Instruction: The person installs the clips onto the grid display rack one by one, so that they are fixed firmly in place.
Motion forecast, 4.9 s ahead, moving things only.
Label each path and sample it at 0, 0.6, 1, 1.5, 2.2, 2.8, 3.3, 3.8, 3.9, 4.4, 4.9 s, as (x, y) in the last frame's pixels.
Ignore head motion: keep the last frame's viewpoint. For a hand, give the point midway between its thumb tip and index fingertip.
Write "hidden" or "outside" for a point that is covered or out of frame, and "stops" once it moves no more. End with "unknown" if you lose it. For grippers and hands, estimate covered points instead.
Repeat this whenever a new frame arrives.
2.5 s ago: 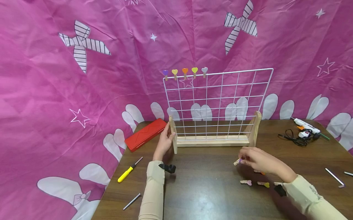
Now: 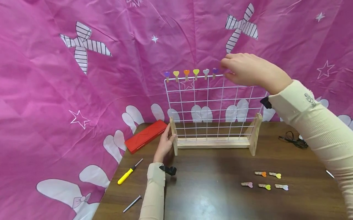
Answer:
orange heart wooden clip: (261, 174) (261, 174) (261, 174) (261, 174) (260, 174) (260, 174) (252, 154) (244, 106) (242, 96) (226, 72) (224, 73)
right hand: (224, 74) (245, 110) (256, 135) (262, 165) (262, 178) (261, 176) (252, 153) (245, 105) (243, 96) (229, 70) (225, 72)

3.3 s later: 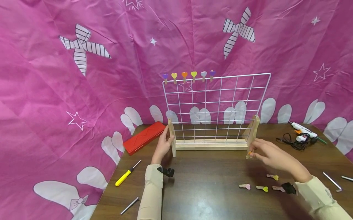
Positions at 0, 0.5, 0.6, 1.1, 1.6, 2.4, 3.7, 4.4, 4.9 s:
orange heart wooden clip: (250, 155) (241, 108) (239, 97) (223, 74) stops
pale yellow heart wooden clip: (272, 177) (272, 177) (272, 177) (272, 177) (272, 177) (272, 177) (272, 174) (270, 172) (260, 157)
right hand: (249, 154) (243, 107) (240, 98) (226, 71) (223, 73) (243, 96) (273, 174) (274, 176) (260, 156)

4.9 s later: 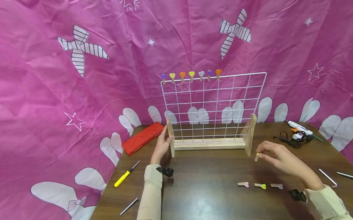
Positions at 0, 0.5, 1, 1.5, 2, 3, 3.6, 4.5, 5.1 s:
pale yellow heart wooden clip: (258, 156) (241, 114) (230, 74) (227, 73) stops
right hand: (257, 156) (241, 115) (231, 73) (227, 70) (226, 72) (245, 123) (243, 172) (246, 184) (242, 184)

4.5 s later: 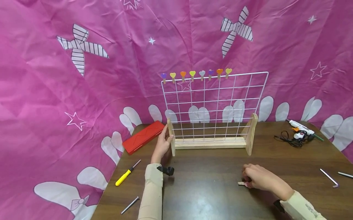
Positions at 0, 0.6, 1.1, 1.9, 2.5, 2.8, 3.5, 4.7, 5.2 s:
pink heart wooden clip: (243, 183) (240, 182) (229, 162) (238, 80) (235, 73) stops
right hand: (246, 184) (243, 184) (230, 162) (243, 78) (237, 69) (234, 69) (250, 104) (258, 185) (262, 186)

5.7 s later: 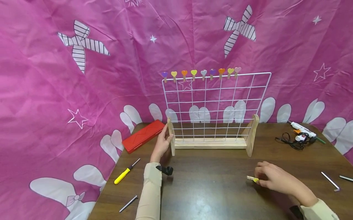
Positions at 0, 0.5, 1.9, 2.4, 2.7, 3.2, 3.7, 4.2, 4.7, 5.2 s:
bright yellow heart wooden clip: (253, 179) (246, 153) (245, 72) stops
white heart wooden clip: (278, 189) (278, 189) (278, 189) (278, 189) (278, 189) (278, 189) (278, 189) (278, 188) (278, 187) (272, 180)
right hand: (255, 182) (247, 151) (247, 69) (253, 69) (267, 85) (272, 124) (276, 172) (280, 190) (281, 190) (275, 182)

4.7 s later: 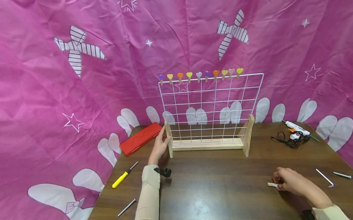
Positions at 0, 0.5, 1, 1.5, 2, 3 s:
white heart wooden clip: (273, 185) (267, 178) (258, 156) (255, 113) (252, 72) (248, 71)
right hand: (277, 188) (270, 180) (260, 156) (260, 108) (258, 69) (247, 66)

